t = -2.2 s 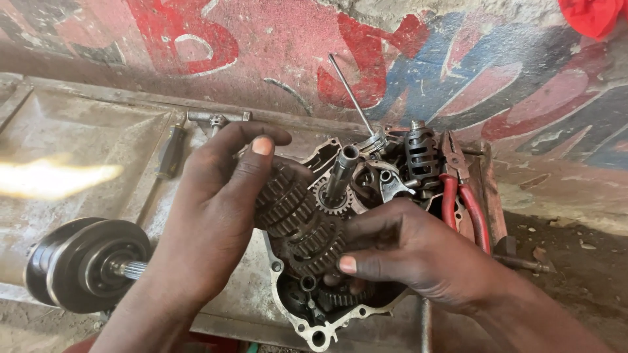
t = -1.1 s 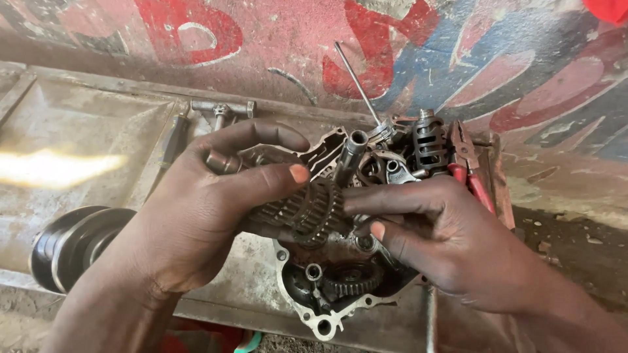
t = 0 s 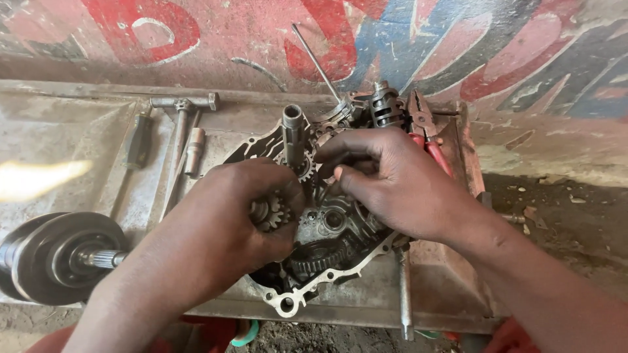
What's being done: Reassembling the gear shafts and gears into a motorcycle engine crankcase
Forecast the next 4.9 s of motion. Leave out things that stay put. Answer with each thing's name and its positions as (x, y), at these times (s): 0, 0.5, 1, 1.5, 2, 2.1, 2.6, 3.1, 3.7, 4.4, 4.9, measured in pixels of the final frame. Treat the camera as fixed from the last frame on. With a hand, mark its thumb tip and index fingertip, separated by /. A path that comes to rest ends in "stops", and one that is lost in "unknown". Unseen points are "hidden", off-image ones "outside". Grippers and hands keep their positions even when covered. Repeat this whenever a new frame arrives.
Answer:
short shaft with large gear cluster: (273, 213) (262, 211) (264, 210) (262, 210) (263, 210) (263, 211) (260, 208) (243, 182) (260, 174) (249, 158) (234, 171)
left hand: (285, 242)/(301, 221) (272, 241)/(258, 203) (273, 245)/(255, 197) (274, 245)/(258, 198) (269, 240)/(263, 200) (272, 244)/(268, 201) (284, 245)/(272, 186) (269, 149)/(240, 163) (235, 112)/(227, 164) (152, 87)/(219, 114) (178, 96)/(261, 111)
right hand: (335, 172)/(309, 161) (325, 175)/(310, 157) (279, 164)/(302, 176) (284, 169)/(289, 179) (281, 166)/(292, 176) (289, 177)/(296, 179) (302, 218)/(287, 216) (332, 191)/(315, 201) (308, 195)/(316, 168) (316, 189)/(319, 151) (310, 184)/(307, 154)

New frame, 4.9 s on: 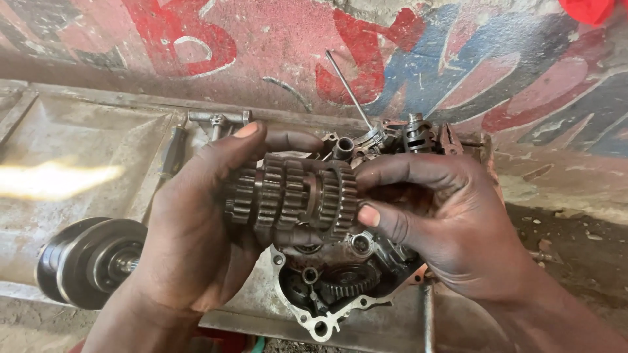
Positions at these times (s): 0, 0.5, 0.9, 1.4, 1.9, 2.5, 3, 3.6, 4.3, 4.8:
short shaft with large gear cluster: (289, 198) (245, 171) (233, 162) (237, 163) (240, 167) (242, 169) stops
long splined shaft with gears: (339, 155) (339, 155) (330, 190) (328, 189) (325, 191) (325, 192) (328, 188) (329, 182) (332, 183) (334, 182)
left hand: (252, 128)/(321, 143) (198, 124)/(236, 124) (182, 122)/(203, 121) (185, 130)/(210, 130) (195, 135)/(206, 135) (200, 136)/(215, 134) (205, 136)/(215, 136) (201, 136)/(218, 136) (209, 142)/(223, 137) (207, 139)/(225, 140)
right hand: (359, 214)/(355, 184) (341, 237)/(349, 161) (333, 236)/(347, 202) (318, 220)/(336, 199) (320, 219)/(332, 182) (317, 218)/(327, 184) (321, 217)/(331, 180) (322, 205)/(325, 171) (322, 206)/(328, 171) (339, 229)/(355, 196)

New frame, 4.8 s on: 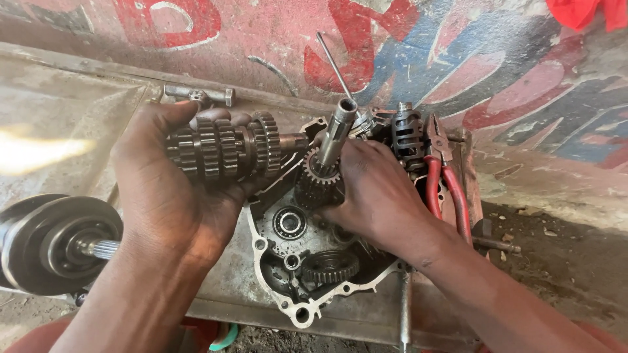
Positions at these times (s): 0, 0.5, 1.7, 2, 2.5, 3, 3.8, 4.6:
short shaft with large gear cluster: (231, 148) (231, 149) (242, 150) (240, 147) (234, 147) (231, 148) (177, 128) (254, 171)
long splined shaft with gears: (324, 166) (316, 180) (307, 190) (297, 205) (290, 225) (288, 225) (358, 151) (411, 129)
left hand: (187, 109)/(208, 111) (188, 111)/(207, 113) (199, 111)/(218, 116) (190, 109)/(215, 111) (186, 107)/(214, 108) (186, 109)/(224, 106) (141, 99)/(155, 102) (227, 117)/(262, 136)
right hand: (322, 217)/(341, 184) (321, 225)/(321, 191) (303, 217)/(307, 160) (337, 215)/(307, 186) (346, 202)/(290, 166) (338, 200)/(301, 186) (315, 195)/(322, 170) (365, 147)/(351, 145)

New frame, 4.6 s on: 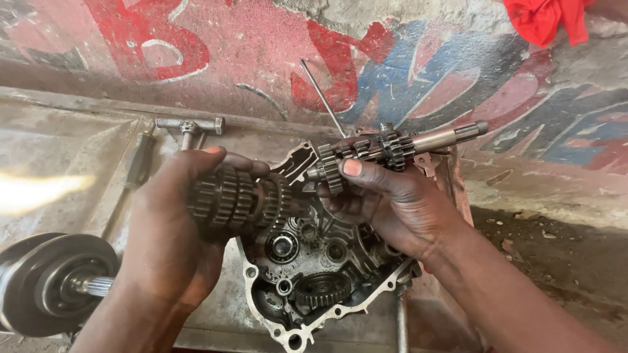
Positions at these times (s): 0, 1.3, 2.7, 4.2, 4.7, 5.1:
short shaft with large gear cluster: (240, 201) (253, 217) (293, 240) (333, 253) stops
long splined shaft with gears: (391, 150) (381, 160) (381, 150) (269, 186) (192, 171) (195, 172)
left hand: (212, 152)/(247, 167) (270, 173)/(282, 196) (327, 237)/(329, 231) (311, 168)/(310, 154) (208, 129)/(241, 137) (204, 126)/(242, 140)
right hand: (348, 170)/(336, 167) (340, 170)/(339, 160) (339, 161)/(350, 152) (278, 225)/(279, 172) (317, 215)/(305, 219) (317, 234)/(307, 224)

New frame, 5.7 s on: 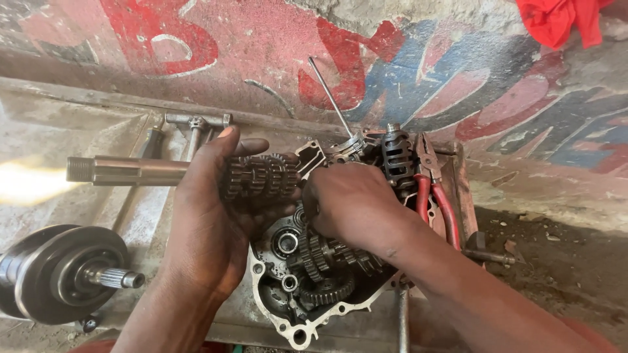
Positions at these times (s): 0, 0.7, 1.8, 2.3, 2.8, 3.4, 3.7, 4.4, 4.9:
long splined shaft with gears: (216, 175) (213, 176) (220, 190) (218, 187) (220, 187) (226, 191) (227, 189) (222, 189) (211, 185)
small steel gear: hidden hidden (313, 185) (309, 181) (311, 184) (316, 185) (319, 185) (310, 184) (289, 178)
left hand: (227, 135)/(265, 147) (221, 135)/(261, 154) (224, 150)/(271, 150) (219, 147)/(271, 159) (220, 150)/(242, 168) (228, 155)/(280, 169) (226, 151)/(270, 166) (224, 152)/(277, 159) (209, 148)/(258, 153)
right hand: (326, 222)/(315, 222) (324, 211)/(321, 213) (311, 203)/(312, 168) (308, 204)/(309, 175) (311, 207)/(312, 178) (320, 206)/(315, 167) (322, 204)/(317, 167) (319, 189)/(311, 173) (329, 209)/(313, 209)

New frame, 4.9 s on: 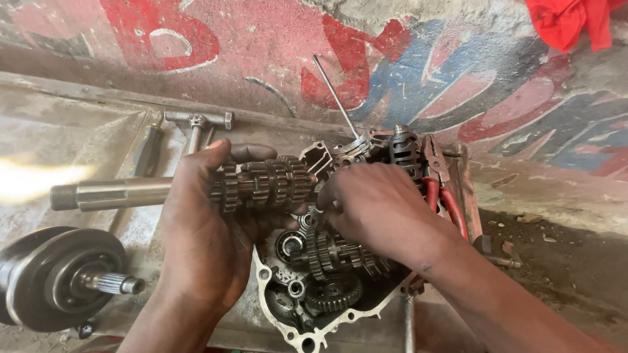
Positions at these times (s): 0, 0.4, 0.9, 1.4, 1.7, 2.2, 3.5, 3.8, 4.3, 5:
long splined shaft with gears: (218, 188) (214, 186) (214, 185) (216, 185) (215, 184) (216, 185) (218, 184) (223, 188) (246, 196) (244, 200)
small steel gear: (299, 181) (299, 181) (296, 181) (298, 183) (296, 183) (297, 184) (299, 182) (307, 187) (323, 196) (322, 198)
thin metal washer: hidden hidden hidden hidden hidden hidden hidden (331, 186) (345, 196) (336, 197)
left hand: (216, 149)/(267, 155) (221, 148)/(269, 159) (223, 148)/(268, 159) (224, 148)/(269, 159) (224, 147)/(267, 157) (227, 146)/(269, 160) (225, 147)/(267, 160) (232, 150)/(278, 162) (247, 159)/(304, 165) (246, 161)/(307, 168)
right hand: (337, 212)/(320, 212) (344, 208)/(329, 210) (349, 204)/(338, 212) (348, 205)/(332, 214) (342, 206)/(336, 208) (352, 204)/(337, 213) (337, 222)/(331, 219) (331, 200)/(345, 206) (346, 216)/(343, 200) (346, 222)/(339, 182)

